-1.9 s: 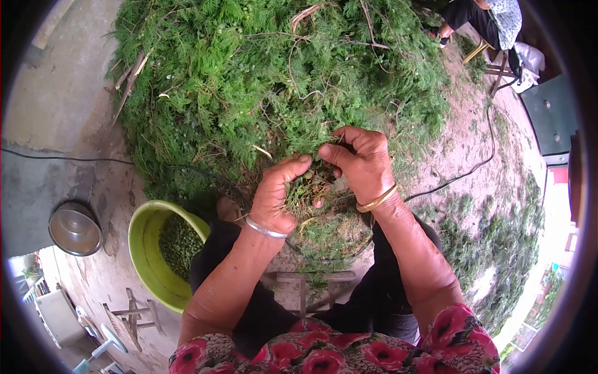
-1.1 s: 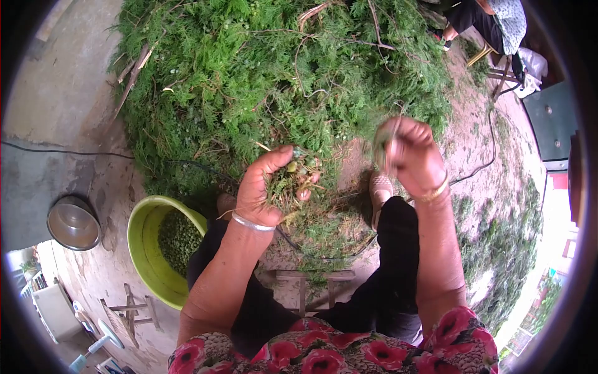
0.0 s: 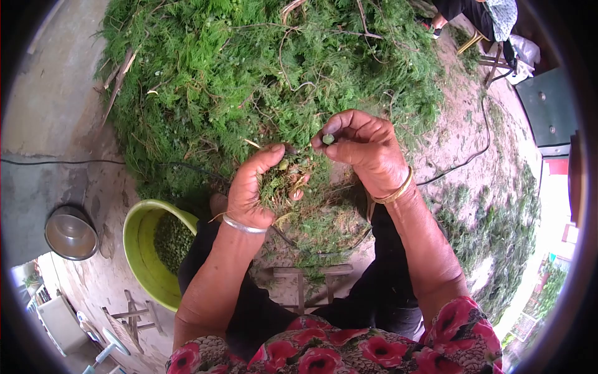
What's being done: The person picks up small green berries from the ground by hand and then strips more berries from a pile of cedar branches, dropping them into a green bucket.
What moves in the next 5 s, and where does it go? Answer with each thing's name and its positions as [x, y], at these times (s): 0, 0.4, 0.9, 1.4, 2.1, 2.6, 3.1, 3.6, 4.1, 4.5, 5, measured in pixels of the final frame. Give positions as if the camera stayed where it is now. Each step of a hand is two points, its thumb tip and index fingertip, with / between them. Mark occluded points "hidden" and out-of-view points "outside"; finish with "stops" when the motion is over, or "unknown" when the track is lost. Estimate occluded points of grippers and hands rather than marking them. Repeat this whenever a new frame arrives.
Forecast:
clump of cedar sprigs with berries: [284, 180] [280, 176] [284, 176] [294, 190] [297, 186] [300, 198] [294, 184] [295, 188] [292, 192] [291, 184] [288, 188]
handful of green berries: [328, 139] [320, 145] [311, 153] hidden hidden hidden [330, 145] [341, 145] [351, 146] [348, 145] [343, 145]
left hand: [272, 145]/[289, 146] [270, 138]/[291, 143] [275, 141]/[292, 147] [288, 150]/[306, 156] [287, 146]/[311, 161] [295, 147]/[317, 161] [287, 145]/[312, 157] [292, 148]/[309, 157] [288, 152]/[312, 164] [282, 145]/[313, 156] [283, 147]/[308, 149]
right hand: [331, 141]/[324, 128] [333, 141]/[328, 137] [322, 157]/[317, 150] [310, 167]/[311, 151] [328, 144]/[324, 142] [311, 174]/[315, 167] [339, 142]/[323, 139] [318, 153]/[307, 146] [344, 122]/[333, 130] [317, 160]/[316, 163] [331, 157]/[328, 149]

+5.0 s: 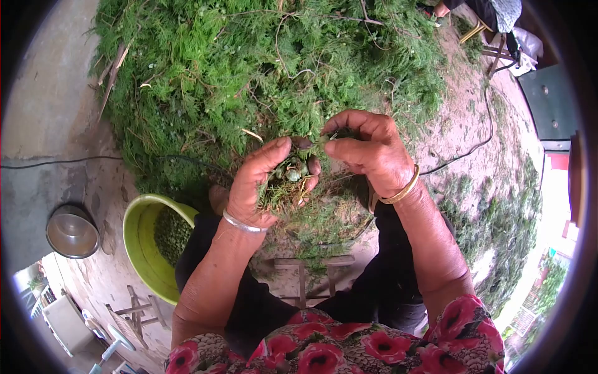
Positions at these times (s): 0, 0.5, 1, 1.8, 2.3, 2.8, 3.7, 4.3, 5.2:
clump of cedar sprigs with berries: [285, 181] [282, 179] [297, 185] [288, 185] [292, 193] [288, 181] [290, 186] stops
handful of green berries: [344, 135] [358, 136] [346, 146] [347, 144] [339, 151] [336, 154] [330, 160] [351, 139] [345, 152]
left hand: [278, 138]/[306, 140] [274, 135]/[304, 137] [279, 132]/[318, 152] [289, 150]/[312, 143] [302, 156]/[321, 156] [288, 147]/[312, 144] [285, 141]/[306, 150] [288, 140]/[306, 149] [301, 153]/[307, 146]
right hand: [331, 148]/[327, 139] [359, 118]/[344, 122] [321, 153]/[316, 150] [344, 132]/[326, 128] [314, 163]/[310, 160] [327, 133]/[319, 140] [313, 167]/[313, 160] [326, 135]/[319, 137] [337, 117]/[326, 126]

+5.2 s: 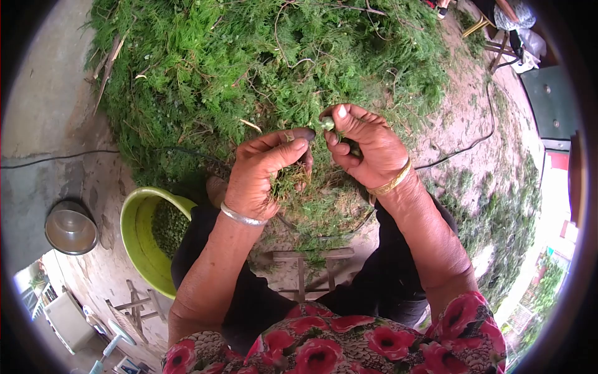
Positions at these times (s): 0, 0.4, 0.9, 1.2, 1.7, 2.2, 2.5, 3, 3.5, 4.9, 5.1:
clump of cedar sprigs with berries: [290, 180] [295, 179] [296, 179] [294, 180] [269, 180] [240, 181] [281, 184] [310, 170] [310, 176] [313, 170] [315, 181]
handful of green berries: [348, 142] hidden hidden hidden [184, 174] [287, 162] [325, 159] hidden hidden hidden hidden
left hand: [301, 143]/[308, 135] [305, 138]/[307, 137] [311, 140]/[311, 139] [304, 148]/[305, 143] [271, 137]/[272, 141] [217, 132]/[253, 144] [267, 122]/[293, 139] [295, 110]/[332, 140] [293, 113]/[332, 143] [299, 113]/[331, 145] [326, 132]/[333, 150]
right hand: [340, 105]/[328, 115] [313, 129]/[313, 134] [311, 129]/[310, 127] [319, 122]/[318, 127] [163, 157]/[163, 126] [231, 131]/[226, 120] [306, 161]/[297, 147] [367, 146]/[345, 139] [348, 153]/[339, 148] [342, 134]/[340, 127] [338, 132]/[337, 125]

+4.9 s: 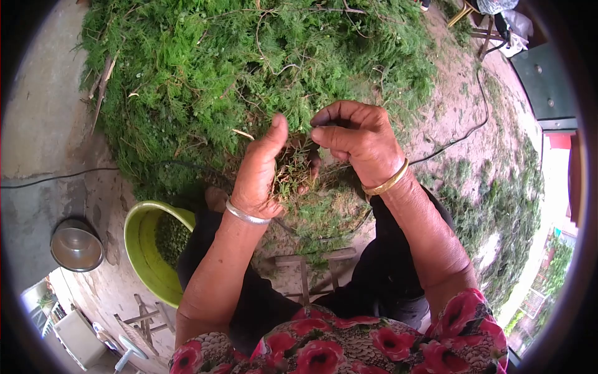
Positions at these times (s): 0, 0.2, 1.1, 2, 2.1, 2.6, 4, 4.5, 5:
clump of cedar sprigs with berries: [293, 170] [296, 180] [283, 149] [282, 155] [290, 153] [282, 162] [285, 173] [286, 179] [279, 160]
left hand: [274, 117]/[309, 145] [302, 132]/[312, 149] [242, 117]/[289, 112] [230, 116]/[298, 110] [237, 117]/[304, 115] [237, 119]/[301, 114] [277, 128]/[298, 141] [290, 143]/[302, 153] [239, 122]/[290, 119]
right hand: [317, 133]/[315, 126] [314, 131]/[313, 125] [284, 193]/[274, 172] [291, 207]/[278, 193] [289, 196]/[279, 175] [304, 165]/[303, 153] [314, 132]/[312, 136] [309, 139]/[308, 142] [321, 122]/[313, 126]

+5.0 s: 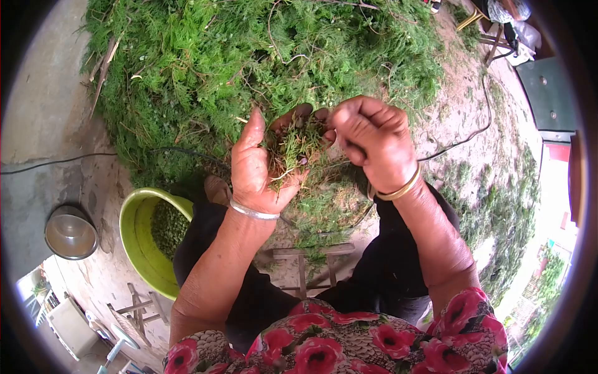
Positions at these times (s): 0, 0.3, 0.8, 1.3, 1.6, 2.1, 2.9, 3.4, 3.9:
handful of green berries: hidden hidden [343, 142] [366, 134] [361, 131] [360, 133] [339, 141] [332, 147] [337, 137]
left hand: [253, 107]/[307, 107] [240, 100]/[306, 97] [248, 102]/[323, 108] [253, 100]/[325, 108] [251, 103]/[322, 114] [238, 101]/[317, 104] [254, 102]/[322, 115] [259, 105]/[319, 108] [266, 110]/[307, 111]
right hand: [342, 113]/[333, 116] [296, 190]/[289, 172] [335, 142]/[331, 126] [357, 110]/[348, 116] [337, 127]/[331, 122] [351, 110]/[342, 119] [325, 144]/[321, 135] [319, 147]/[316, 133] [313, 140]/[317, 136]

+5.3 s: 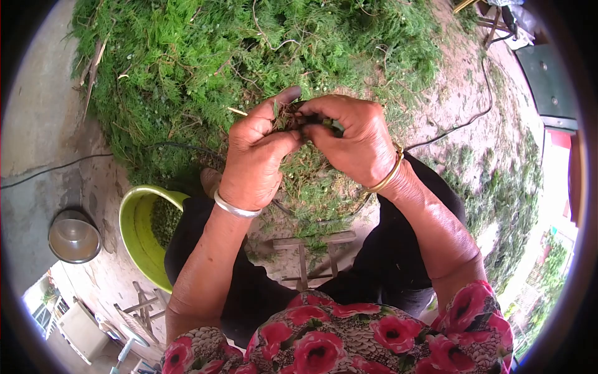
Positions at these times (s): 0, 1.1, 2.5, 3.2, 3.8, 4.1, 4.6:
handful of green berries: [327, 124] [385, 132] hidden hidden [411, 108] [372, 129] [286, 175]
small handful of green berries: hidden hidden [274, 183] [290, 167] [322, 135] [332, 139] [284, 184]
left hand: [297, 138]/[299, 95] [296, 226]/[297, 206] [276, 183]/[271, 181] [328, 194]/[327, 192] [285, 123]/[322, 118] [289, 116]/[325, 111] [247, 166]/[264, 162]
right hand: [314, 123]/[309, 110] [367, 97]/[360, 111] [404, 68]/[383, 77] [425, 90]/[405, 91] [412, 84]/[395, 88] [366, 127]/[356, 117] [352, 167]/[371, 107]

